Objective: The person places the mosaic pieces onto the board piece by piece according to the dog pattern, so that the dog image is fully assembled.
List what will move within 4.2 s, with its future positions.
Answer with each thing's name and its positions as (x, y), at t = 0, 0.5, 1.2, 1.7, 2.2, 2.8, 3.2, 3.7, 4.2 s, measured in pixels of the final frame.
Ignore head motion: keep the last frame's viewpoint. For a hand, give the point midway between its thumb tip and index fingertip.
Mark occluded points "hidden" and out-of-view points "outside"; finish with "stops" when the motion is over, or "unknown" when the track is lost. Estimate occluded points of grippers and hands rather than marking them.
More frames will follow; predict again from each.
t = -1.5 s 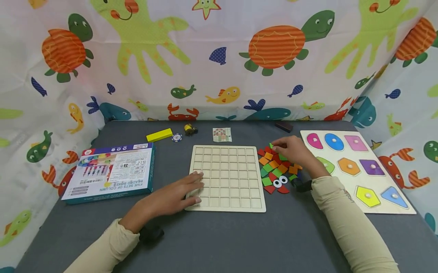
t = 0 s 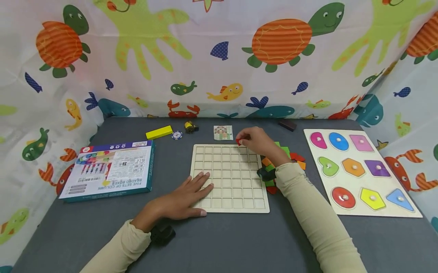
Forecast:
red quarter-circle tile: (240, 141) (213, 147) (207, 151) stops
right hand: (240, 141) (214, 144) (209, 150) (210, 148) (234, 143) (262, 144) (273, 144) (284, 146) (284, 146)

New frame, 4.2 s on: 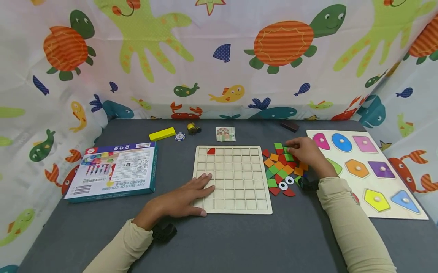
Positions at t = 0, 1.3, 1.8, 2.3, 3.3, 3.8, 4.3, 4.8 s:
orange square tile: (274, 157) (274, 157) (274, 157) (260, 151) (220, 149) stops
right hand: (287, 147) (273, 153) (273, 155) (260, 147) (221, 146) (221, 149) (245, 141) (266, 146)

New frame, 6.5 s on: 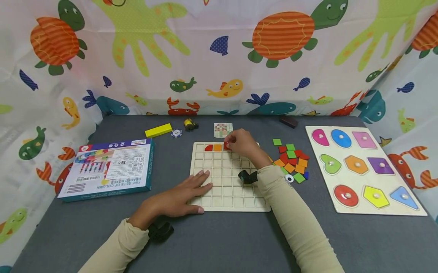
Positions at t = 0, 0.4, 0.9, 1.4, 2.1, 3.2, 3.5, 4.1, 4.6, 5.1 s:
red quarter-circle tile: (282, 149) (282, 149) (282, 149) (281, 150) (281, 150) (267, 143) (254, 142) (224, 145) (202, 153) (199, 155)
right hand: (228, 144) (225, 145) (240, 141) (275, 138) (282, 150) (266, 141) (254, 140) (224, 144) (204, 151) (200, 154)

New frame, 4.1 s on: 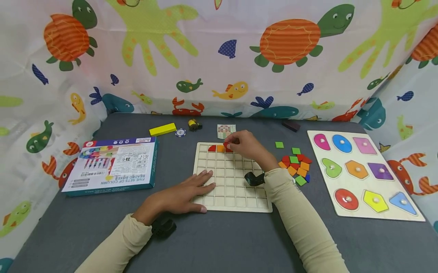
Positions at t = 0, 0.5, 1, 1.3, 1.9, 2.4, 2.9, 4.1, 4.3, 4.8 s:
red quarter-circle tile: (228, 146) (207, 152) (203, 155) stops
round white eye tile: (284, 185) (284, 185) (284, 185) (284, 185) (284, 185) (284, 185) (283, 185) (284, 183) (280, 178) (259, 169)
right hand: (228, 145) (208, 151) (204, 154) (205, 153) (233, 155) (273, 172) (282, 182) (282, 182) (277, 176) (258, 168)

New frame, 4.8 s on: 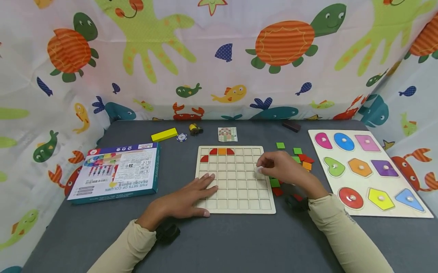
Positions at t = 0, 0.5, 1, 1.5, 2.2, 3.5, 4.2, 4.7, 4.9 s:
round white eye tile: (260, 171) (239, 165) (225, 160) (214, 157) stops
right hand: (259, 169) (239, 164) (225, 158) (215, 154) (213, 157) (269, 162) (306, 154) stops

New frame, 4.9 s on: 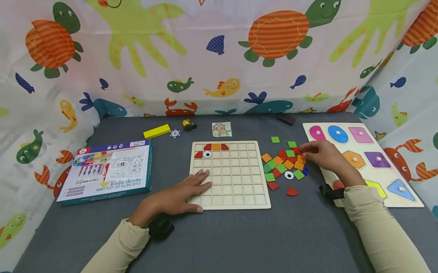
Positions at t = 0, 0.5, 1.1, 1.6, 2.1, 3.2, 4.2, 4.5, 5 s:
red triangle tile: (292, 160) (292, 160) (285, 160) (280, 151) (256, 149) (216, 153) stops
right hand: (301, 152) (288, 154) (284, 159) (280, 154) (255, 148) (218, 151) (221, 152) (239, 150) (273, 160)

